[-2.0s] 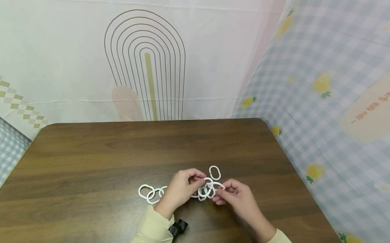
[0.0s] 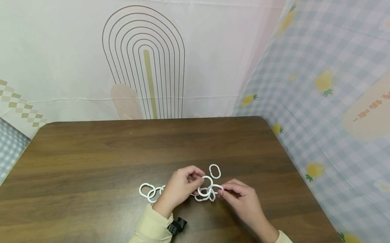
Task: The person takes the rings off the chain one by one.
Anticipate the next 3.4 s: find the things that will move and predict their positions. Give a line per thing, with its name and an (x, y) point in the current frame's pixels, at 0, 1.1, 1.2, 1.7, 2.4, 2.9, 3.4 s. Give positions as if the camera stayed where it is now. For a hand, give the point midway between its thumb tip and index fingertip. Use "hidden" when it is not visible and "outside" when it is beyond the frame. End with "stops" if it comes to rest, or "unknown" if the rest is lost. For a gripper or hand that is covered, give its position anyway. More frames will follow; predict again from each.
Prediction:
white plastic ring chain: (194, 194) (194, 194) (190, 193) (188, 193) stops
white oval plastic ring: (205, 186) (204, 186) (201, 184) (200, 182) (201, 179) (202, 175) (203, 174)
left hand: (206, 179) (203, 179) (201, 177) (200, 175) (200, 173) (200, 169) (202, 169)

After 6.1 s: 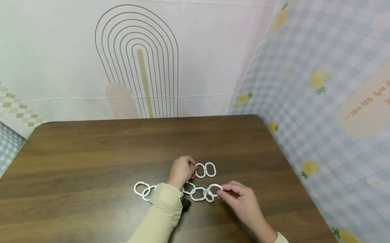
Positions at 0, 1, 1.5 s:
left hand: (197, 167) (197, 167) (202, 173)

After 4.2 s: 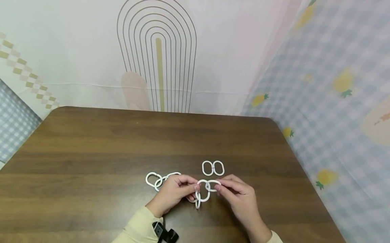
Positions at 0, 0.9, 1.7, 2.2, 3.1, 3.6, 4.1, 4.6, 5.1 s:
white oval plastic ring: (213, 186) (212, 188) (211, 189) (212, 188) (214, 186) (215, 184) (217, 184) (219, 182) (221, 180)
right hand: (217, 185) (215, 188) (213, 189) (215, 187) (217, 186) (219, 184) (221, 181) (222, 179) (225, 177)

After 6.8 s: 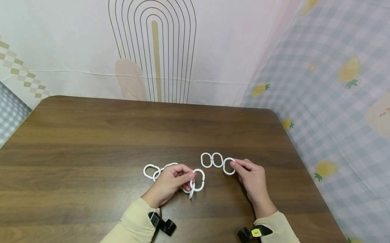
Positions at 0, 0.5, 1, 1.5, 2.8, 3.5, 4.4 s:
white oval plastic ring: (229, 166) (230, 166) (231, 164) (232, 161) (232, 159) (231, 159) (228, 158)
right hand: (232, 161) (233, 160) (233, 159) (234, 156) (234, 154) (233, 154) (231, 153)

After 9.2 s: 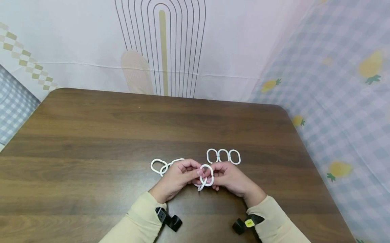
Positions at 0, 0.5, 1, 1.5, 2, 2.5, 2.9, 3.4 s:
white plastic ring chain: (183, 169) (200, 180) (202, 181) (203, 181) (203, 179) stops

